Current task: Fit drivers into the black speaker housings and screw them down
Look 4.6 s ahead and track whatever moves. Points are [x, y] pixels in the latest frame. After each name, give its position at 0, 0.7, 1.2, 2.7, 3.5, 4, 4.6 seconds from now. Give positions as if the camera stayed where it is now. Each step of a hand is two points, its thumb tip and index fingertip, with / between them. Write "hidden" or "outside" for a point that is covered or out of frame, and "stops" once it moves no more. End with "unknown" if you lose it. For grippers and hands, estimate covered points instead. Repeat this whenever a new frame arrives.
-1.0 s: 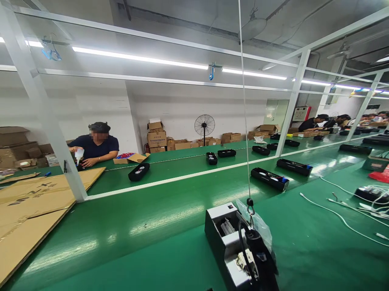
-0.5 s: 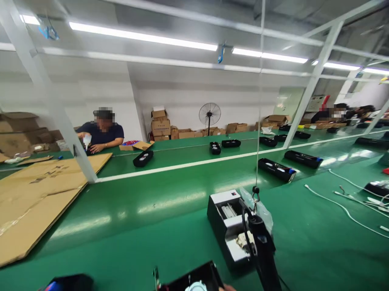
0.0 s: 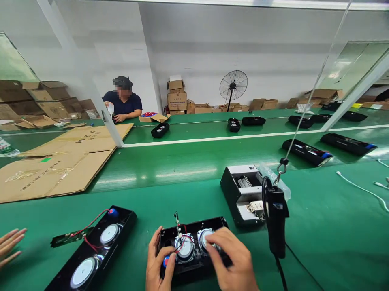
black speaker housing with two drivers: [193, 249] [194, 258] [198, 254] [189, 236] [197, 250] [205, 257] [211, 252]
black corded electric screwdriver: [277, 221] [277, 221] [277, 221] [277, 221] [277, 221] [322, 218] [325, 212]
left hand: [169, 254]/[176, 254] [170, 260]/[174, 251] [181, 283]/[185, 268] [190, 254]/[175, 245] [193, 276]/[183, 274] [201, 282]/[191, 276] [210, 282]/[199, 279]
right hand: [209, 247]/[204, 245] [211, 260]/[201, 262] unknown

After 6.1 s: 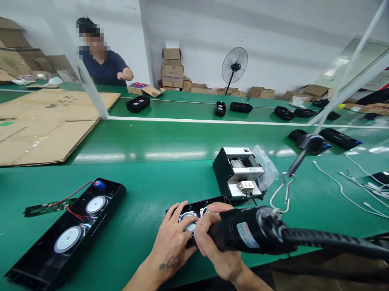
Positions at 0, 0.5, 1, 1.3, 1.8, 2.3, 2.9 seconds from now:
black speaker housing with two drivers: [198, 220] [201, 222] [198, 222] [193, 226] [195, 228] [195, 223] [192, 224]
black corded electric screwdriver: hidden [243, 250] [253, 225] [301, 222] [297, 230] [373, 217] [330, 212]
left hand: [196, 235]/[198, 235] [198, 236]/[199, 235] [199, 244]/[196, 236] [192, 245]/[183, 241] [214, 246]/[212, 246] [214, 246]/[209, 225] [208, 242]/[204, 232]

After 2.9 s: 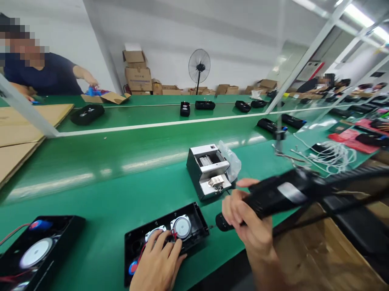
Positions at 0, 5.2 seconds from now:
black speaker housing with two drivers: [167, 239] [134, 157]
black speaker housing with two drivers: [35, 255] [165, 257]
black corded electric screwdriver: [267, 198] [229, 191]
left hand: [183, 255]/[182, 244] [145, 286]/[144, 290]
right hand: [235, 200]/[237, 187] [188, 290]/[189, 285]

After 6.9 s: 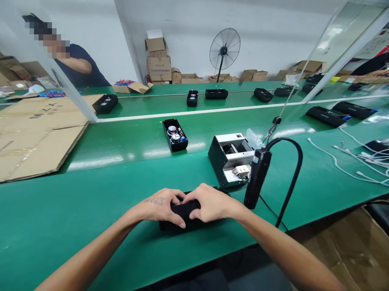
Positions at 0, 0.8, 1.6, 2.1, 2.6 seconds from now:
black speaker housing with two drivers: [193, 210] [191, 207] [197, 230] [197, 224] [200, 222]
black corded electric screwdriver: [257, 179] [257, 179] [257, 179] [275, 177] hidden
left hand: [186, 229]/[175, 222] [187, 222]/[176, 217] [190, 252]/[182, 246] [190, 239]/[185, 243] [198, 240]/[189, 239]
right hand: [192, 219]/[182, 211] [185, 223]/[188, 210] [263, 175]/[278, 161] [258, 172]/[262, 168] unknown

